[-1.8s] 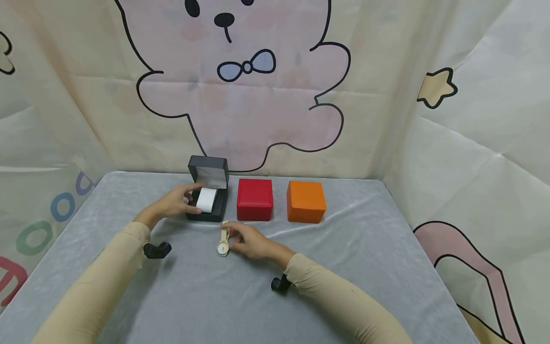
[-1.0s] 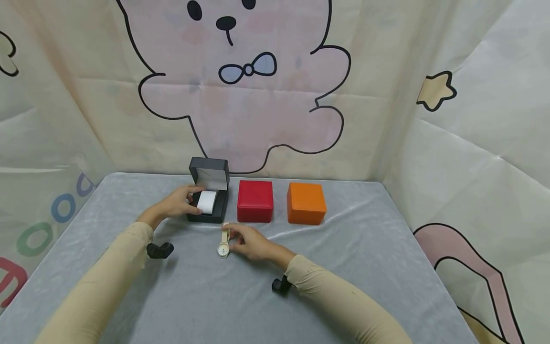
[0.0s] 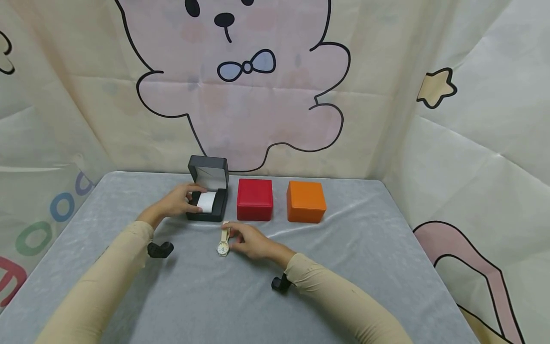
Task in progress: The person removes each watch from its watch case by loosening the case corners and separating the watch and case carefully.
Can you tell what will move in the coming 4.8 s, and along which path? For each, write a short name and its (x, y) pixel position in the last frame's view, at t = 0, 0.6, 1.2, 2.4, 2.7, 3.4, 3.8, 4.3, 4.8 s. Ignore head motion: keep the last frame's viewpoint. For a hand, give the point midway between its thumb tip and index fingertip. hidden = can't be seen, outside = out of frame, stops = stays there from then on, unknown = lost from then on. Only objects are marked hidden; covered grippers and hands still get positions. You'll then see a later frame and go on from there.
left hand: (207, 201) (206, 201) (202, 194) (232, 198) (238, 197) (247, 197) (249, 196) (250, 195) (251, 191)
right hand: (227, 239) (227, 238) (231, 233) (270, 224) (274, 223) (278, 218) (277, 216) (276, 212) (273, 209)

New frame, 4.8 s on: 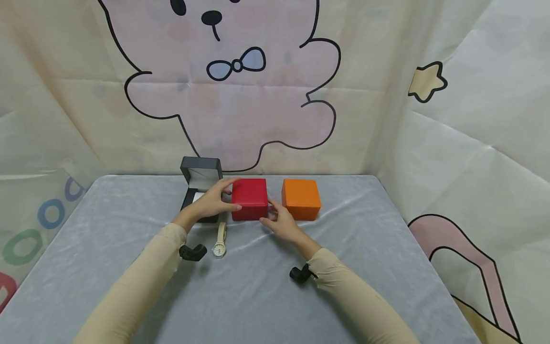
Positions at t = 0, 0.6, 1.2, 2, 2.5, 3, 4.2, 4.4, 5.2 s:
left hand: (244, 191) (243, 191) (244, 194) (244, 191) (244, 189) (243, 190) (243, 182) (243, 181) (242, 173)

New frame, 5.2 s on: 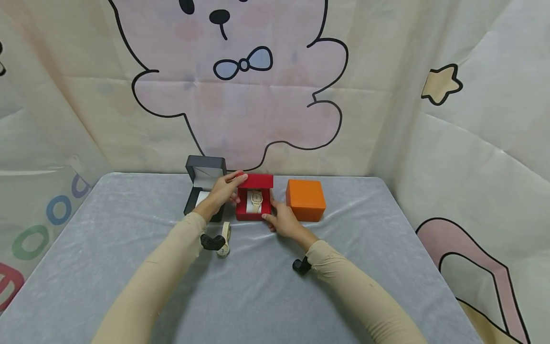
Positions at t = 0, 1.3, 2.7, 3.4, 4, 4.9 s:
left hand: (247, 172) (245, 165) (238, 177) (246, 183) (254, 195) (258, 199)

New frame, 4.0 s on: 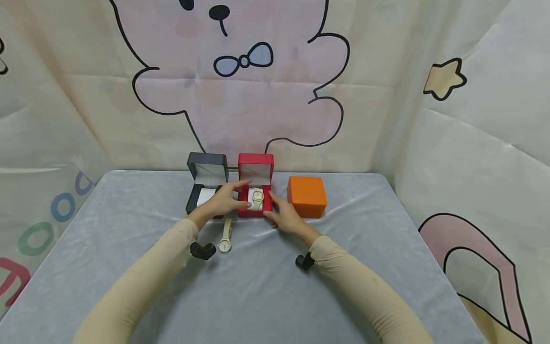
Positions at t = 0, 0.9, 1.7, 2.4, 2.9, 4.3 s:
white watch cushion: (253, 199) (253, 199) (253, 199) (253, 199) (254, 199) (249, 188)

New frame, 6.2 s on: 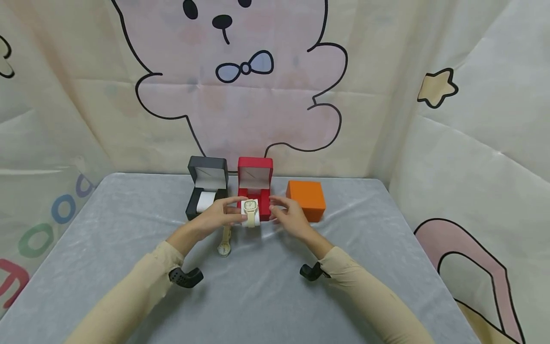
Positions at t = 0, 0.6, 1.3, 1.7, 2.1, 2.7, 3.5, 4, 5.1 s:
square-faced cream watch: (251, 210) (252, 216) (255, 221) (257, 224) (259, 228) (261, 232) stops
white watch cushion: (248, 213) (250, 219) (252, 224) (254, 226) (256, 229) (256, 233) (252, 234) stops
left hand: (250, 208) (252, 214) (255, 219) (256, 223) (258, 226) (258, 231) (257, 233) (256, 232) (253, 231)
right hand: (273, 203) (272, 208) (264, 214) (258, 224) (258, 228) (254, 234) stops

